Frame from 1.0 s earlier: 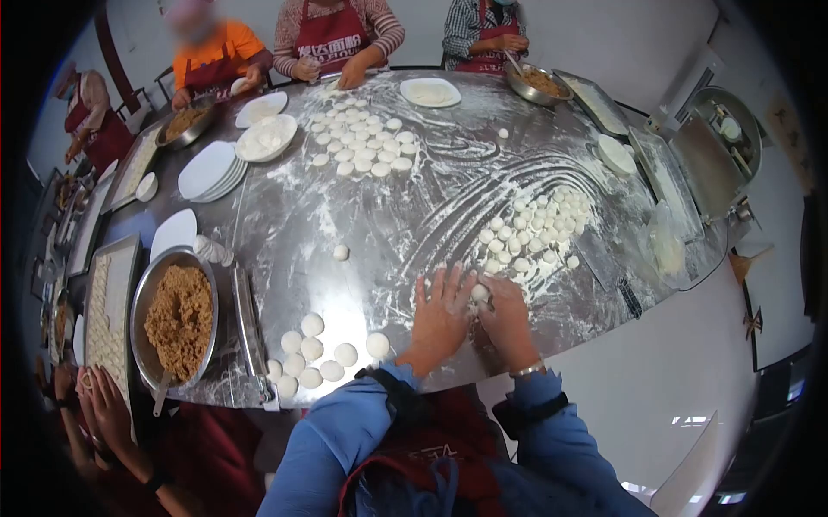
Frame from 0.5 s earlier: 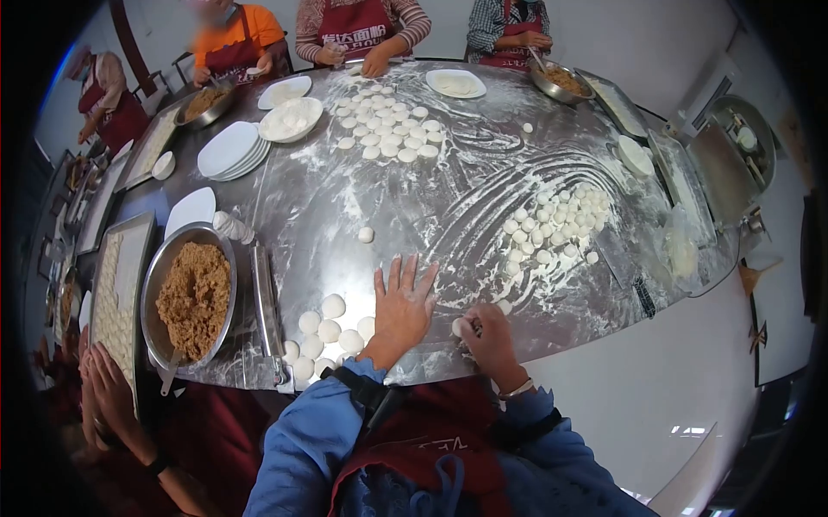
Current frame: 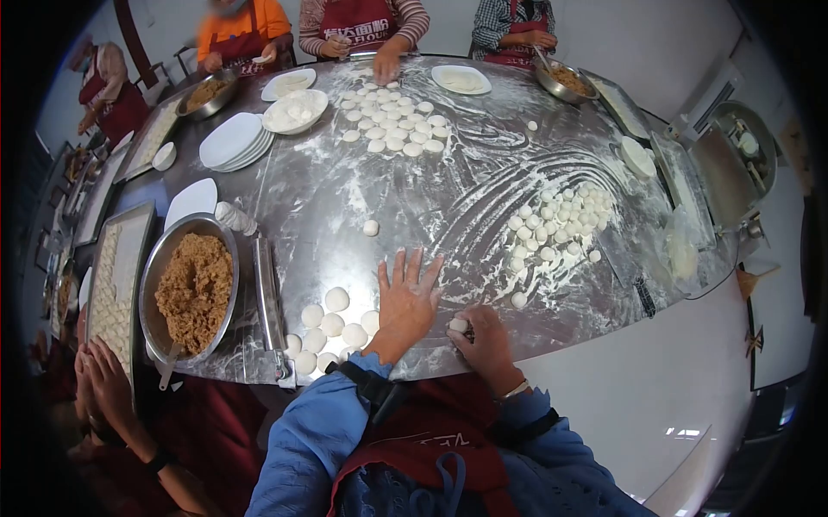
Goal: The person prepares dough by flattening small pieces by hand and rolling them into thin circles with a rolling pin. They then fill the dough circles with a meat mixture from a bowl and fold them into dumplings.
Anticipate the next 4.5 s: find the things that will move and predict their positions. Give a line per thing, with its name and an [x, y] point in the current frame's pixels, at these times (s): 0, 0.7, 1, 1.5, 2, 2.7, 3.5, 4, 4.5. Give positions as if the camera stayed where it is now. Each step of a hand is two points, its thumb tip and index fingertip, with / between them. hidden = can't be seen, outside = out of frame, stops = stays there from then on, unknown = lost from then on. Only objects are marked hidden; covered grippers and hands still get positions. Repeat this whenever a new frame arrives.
small white dough ball: [458, 326] [481, 310] hidden hidden hidden hidden hidden hidden hidden
small white dough ball: hidden hidden hidden hidden hidden [479, 316] [508, 310] hidden hidden
left hand: [437, 290]/[439, 256] [468, 307]/[475, 272] [479, 287]/[486, 248] [477, 300]/[481, 264] [509, 309]/[512, 274] [467, 296]/[470, 260] [484, 304]/[489, 271] [534, 313]/[541, 276] [478, 320]/[484, 286]
right hand: [451, 336]/[459, 315] [486, 316]/[490, 303] [482, 305]/[486, 292] [494, 299]/[503, 284] [523, 274]/[527, 255] [484, 311]/[488, 305] [509, 313]/[516, 298] [545, 315]/[538, 303] [531, 310]/[532, 298]

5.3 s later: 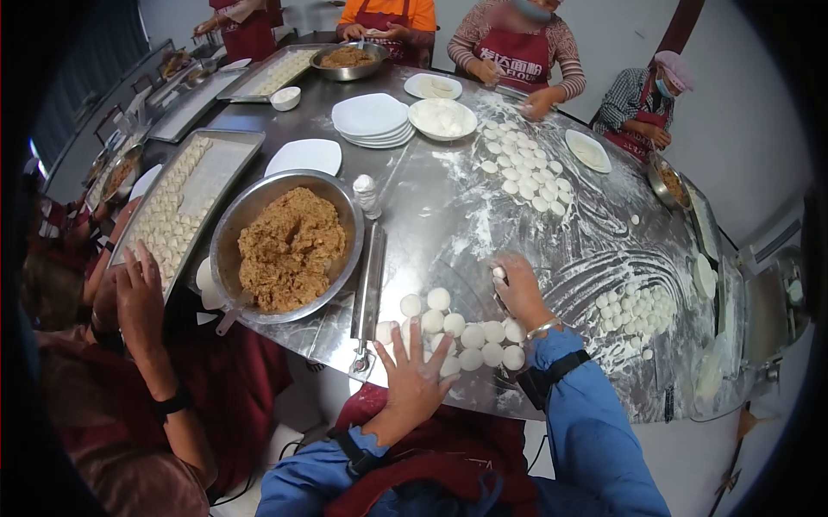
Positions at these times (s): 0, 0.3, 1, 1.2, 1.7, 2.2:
small white dough ball: [498, 273] [565, 337] [535, 356] [522, 367] hidden hidden
bunch of flattened dough discs: [453, 336] [461, 329] [488, 215] stops
left hand: [452, 376]/[451, 335] [462, 379]/[460, 333] [502, 324]/[504, 284] [516, 333]/[529, 296] [549, 361]/[564, 334] [525, 322]/[528, 299]
right hand: [500, 284]/[495, 265] [558, 338]/[560, 328] [526, 362]/[533, 349] [514, 373]/[527, 356] [617, 360]/[631, 350] [667, 329]/[678, 326]

